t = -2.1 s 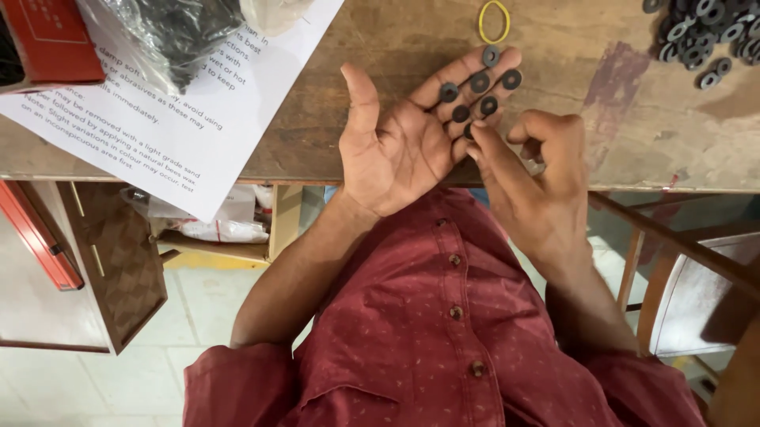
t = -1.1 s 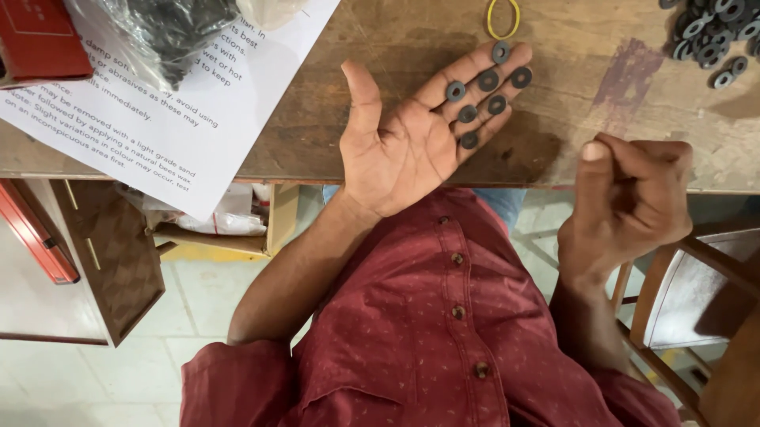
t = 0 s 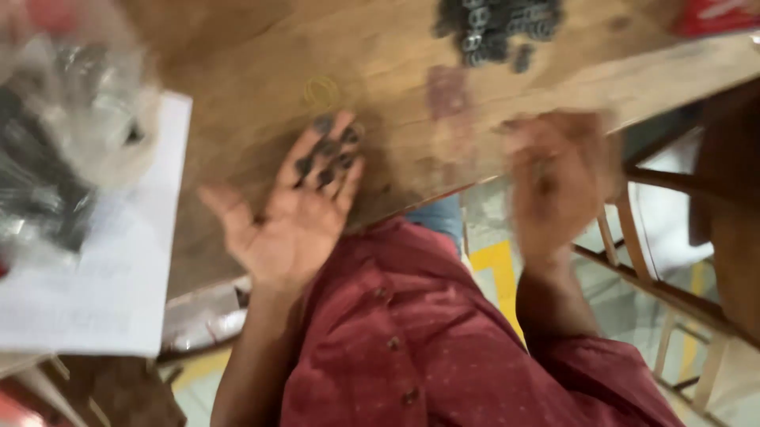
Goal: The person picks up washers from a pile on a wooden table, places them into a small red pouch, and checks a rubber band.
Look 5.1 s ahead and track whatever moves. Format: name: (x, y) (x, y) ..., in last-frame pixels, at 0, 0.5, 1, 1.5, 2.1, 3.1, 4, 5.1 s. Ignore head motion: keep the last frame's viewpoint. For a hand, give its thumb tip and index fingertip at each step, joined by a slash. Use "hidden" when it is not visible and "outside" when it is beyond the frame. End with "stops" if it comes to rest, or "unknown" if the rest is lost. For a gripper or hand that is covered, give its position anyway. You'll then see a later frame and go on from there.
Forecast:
handful of black washers: (327, 154) (347, 145) (351, 144) (341, 150) (333, 159) (336, 158) (332, 160) (330, 160)
left hand: (204, 182)/(317, 128) (221, 175)/(335, 118) (224, 173)/(340, 115) (214, 178)/(327, 130) (204, 185)/(324, 127) (208, 186)/(329, 128) (204, 190)/(323, 127) (199, 191)/(320, 128)
right hand: (511, 134)/(518, 129) outside (517, 61)/(532, 33) (417, 159)/(418, 159) (444, 154)/(441, 145) (419, 131)/(419, 133) (394, 178)/(397, 164) (366, 216)/(353, 200)

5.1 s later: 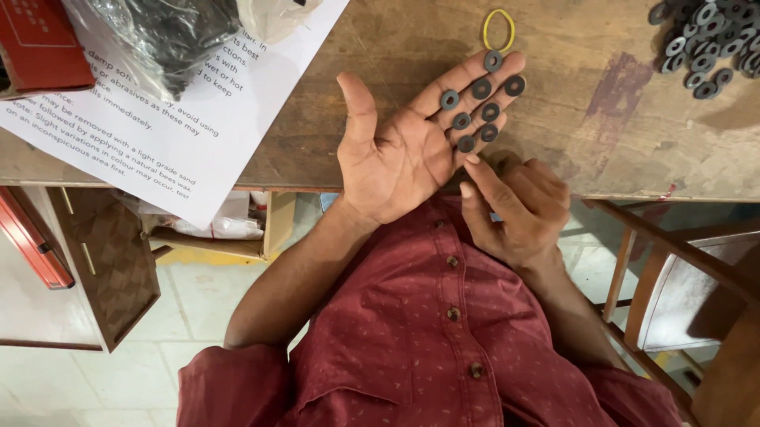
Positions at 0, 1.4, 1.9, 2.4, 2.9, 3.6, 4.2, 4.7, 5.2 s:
handful of black washers: (481, 104) (482, 103) (478, 109) (478, 112) (505, 123) (571, 131) (570, 132) (582, 159) (739, 209)
red zippered hardware pouch: hidden hidden hidden hidden hidden hidden hidden outside (582, 161)
left hand: (333, 78)/(483, 66) (331, 83)/(481, 72) (335, 81)/(481, 76) (338, 82)/(482, 76) (414, 80)/(525, 93) (580, 110)/(607, 117) unknown
right hand: (466, 181)/(471, 157) (432, 178)/(456, 108) (474, 143)/(503, 72) (500, 144)/(518, 97) (631, 133)/(593, 89) (590, 103)/(555, 86) (626, 105)/(576, 88) (639, 141)/(591, 126) outside/(750, 174)

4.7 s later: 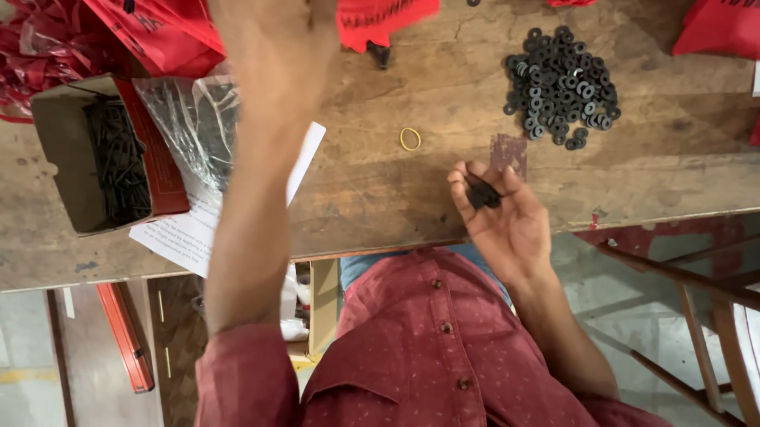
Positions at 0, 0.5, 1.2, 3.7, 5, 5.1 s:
handful of black washers: (481, 192) (560, 196) (496, 195) hidden hidden hidden
red zippered hardware pouch: (378, 14) (443, 189) (439, 199) hidden hidden hidden
left hand: (326, 7)/(348, 5) (441, 177)/(458, 177) (459, 188)/(478, 186) unknown
right hand: (513, 171)/(477, 169) (614, 158)/(548, 172) (523, 148)/(485, 180) (621, 141)/(629, 118) (465, 196)/(468, 182) (466, 201)/(470, 191)

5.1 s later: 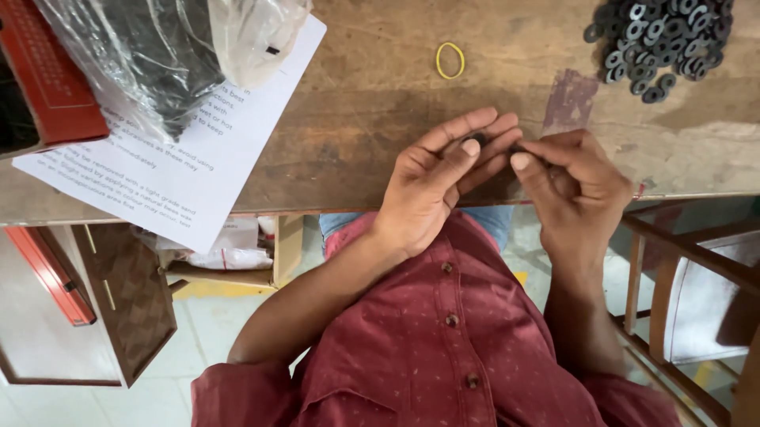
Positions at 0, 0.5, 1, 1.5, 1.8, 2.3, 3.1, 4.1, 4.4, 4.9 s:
handful of black washers: (477, 140) (481, 126) (483, 128) (484, 129) (487, 129) (486, 129) (492, 127) (486, 123) (477, 132) (475, 129)
left hand: (466, 145)/(492, 112) (411, 112)/(484, 103) (406, 114)/(481, 110) (403, 116)/(477, 109) (402, 118)/(479, 108) (399, 117)/(477, 108) (399, 115)/(485, 101) (383, 111)/(480, 108) (380, 111)/(477, 107) (367, 113)/(473, 104)
right hand: (518, 157)/(527, 144) (504, 168)/(513, 164) (506, 147)/(518, 162) (567, 139)/(556, 160) (555, 142)/(551, 158) (551, 147)/(548, 160) (637, 70)/(647, 53) (460, 166)/(463, 149) (506, 161)/(513, 148) (487, 163)/(500, 158)

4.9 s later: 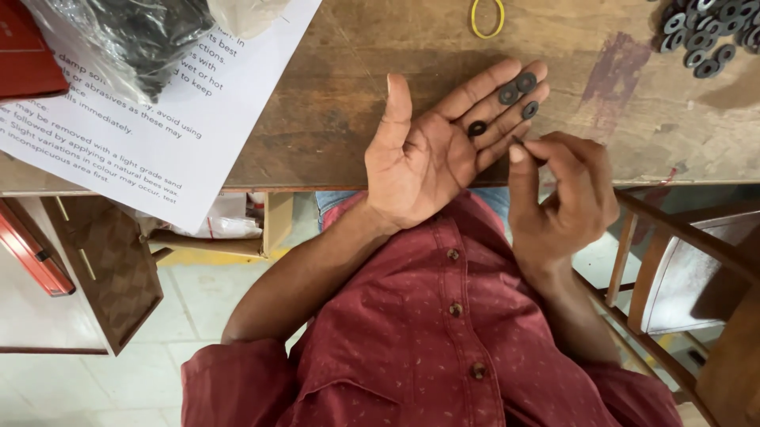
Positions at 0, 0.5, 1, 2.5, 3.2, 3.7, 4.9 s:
handful of black washers: (509, 104) (508, 104) (513, 106) (497, 116) (518, 113) (516, 111) (509, 110)
left hand: (386, 77)/(510, 74) (385, 74)/(518, 64) (380, 71)/(521, 63) (393, 73)/(510, 90) (393, 71)/(534, 76) (394, 75)/(525, 80) (386, 73)/(522, 68)
right hand: (512, 143)/(528, 139) (572, 171)/(586, 163) (696, 77)/(728, 33) (503, 111)/(527, 107) (539, 151)/(549, 137) (524, 129)/(540, 127) (719, 62)/(710, 66)

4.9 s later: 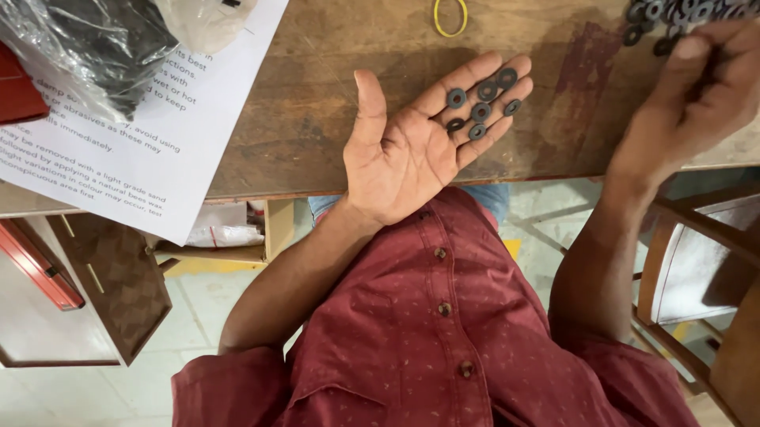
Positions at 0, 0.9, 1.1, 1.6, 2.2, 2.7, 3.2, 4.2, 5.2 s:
handful of black washers: (482, 106) (483, 103) (486, 104) (485, 104) (484, 105) (478, 107) (482, 107) (477, 97) (512, 86)
left hand: (359, 77)/(491, 63) (353, 74)/(486, 69) (353, 74)/(486, 69) (352, 77)/(491, 61) (353, 75)/(487, 71) (353, 79)/(486, 71) (351, 82)/(489, 71) (398, 73)/(490, 63) unknown
right hand: (689, 43)/(681, 48) (559, 81)/(543, 71) (574, 88)/(561, 74) (526, 141)/(521, 117) (535, 135)/(539, 84) (523, 139)/(524, 80) (506, 153)/(491, 95) (597, 122)/(593, 79) (561, 42)/(504, 33)

